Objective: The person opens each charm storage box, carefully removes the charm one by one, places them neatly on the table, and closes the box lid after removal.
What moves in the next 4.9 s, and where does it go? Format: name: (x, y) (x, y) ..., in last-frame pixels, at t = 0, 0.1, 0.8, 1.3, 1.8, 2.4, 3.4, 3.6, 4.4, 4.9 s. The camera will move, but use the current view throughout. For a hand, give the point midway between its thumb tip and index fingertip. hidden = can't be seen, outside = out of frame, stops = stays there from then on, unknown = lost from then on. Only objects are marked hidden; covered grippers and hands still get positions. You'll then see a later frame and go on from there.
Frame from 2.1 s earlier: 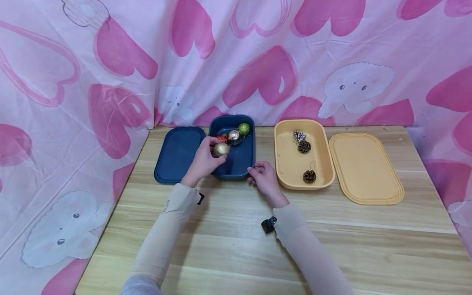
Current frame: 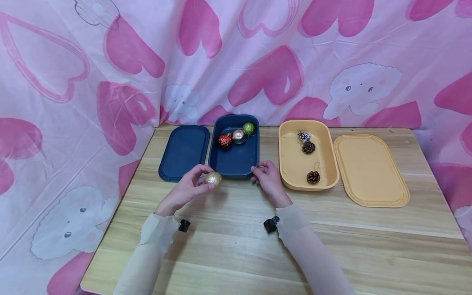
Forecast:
gold glitter ball ornament: (213, 179) (214, 181) (218, 192) (220, 194) stops
left hand: (213, 180) (215, 181) (216, 189) (219, 191) (220, 191) (220, 190) (220, 190) (219, 190) (205, 168) (216, 146)

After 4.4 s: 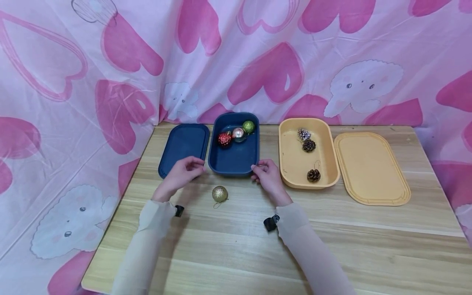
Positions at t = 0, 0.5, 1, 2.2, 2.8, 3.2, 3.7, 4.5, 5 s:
red ball ornament: (224, 139) (224, 139) (224, 139) (226, 138) (226, 141) (226, 145) (227, 150) (228, 150) (224, 149)
left hand: (205, 167) (216, 145) (223, 139) (226, 139) (226, 142) (226, 147) (228, 151) (230, 151) (225, 148)

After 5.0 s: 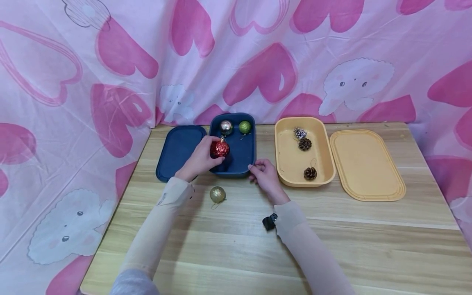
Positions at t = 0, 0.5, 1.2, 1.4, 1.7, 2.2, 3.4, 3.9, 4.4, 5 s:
red ball ornament: (221, 149) (223, 153) (227, 163) (229, 167) (232, 171) (236, 179) (244, 195) (247, 198) stops
left hand: (222, 149) (223, 153) (226, 162) (229, 165) (232, 170) (237, 178) (247, 194) (249, 196) stops

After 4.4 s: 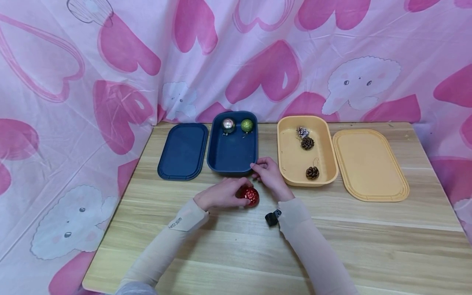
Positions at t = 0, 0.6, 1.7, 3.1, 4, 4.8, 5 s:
left hand: (251, 195) (252, 195) (254, 191) (257, 193) (258, 195) (207, 151) (206, 153)
right hand: (254, 164) (254, 164) (254, 164) (254, 163) (256, 162) (257, 144) (256, 136)

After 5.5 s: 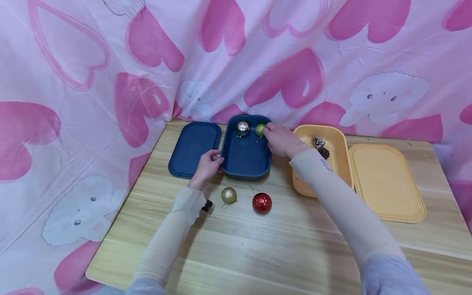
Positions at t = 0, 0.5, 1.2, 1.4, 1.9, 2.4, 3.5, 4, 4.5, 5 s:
green glitter ball ornament: (261, 130) (259, 129) hidden hidden hidden hidden (266, 146) (278, 147) (291, 150) (304, 166)
right hand: (266, 137) (260, 136) (259, 139) (258, 141) (256, 145) (255, 147) (266, 148) (275, 146) (291, 151) (304, 167)

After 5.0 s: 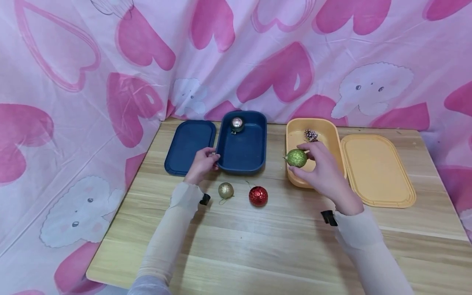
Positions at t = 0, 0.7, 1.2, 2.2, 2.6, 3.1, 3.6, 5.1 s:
green glitter ball ornament: (296, 158) (303, 187) (297, 201) (294, 199) (291, 197) stops
right hand: (296, 159) (304, 187) (295, 202) (294, 198) (293, 198) (293, 197) (293, 198) (266, 145)

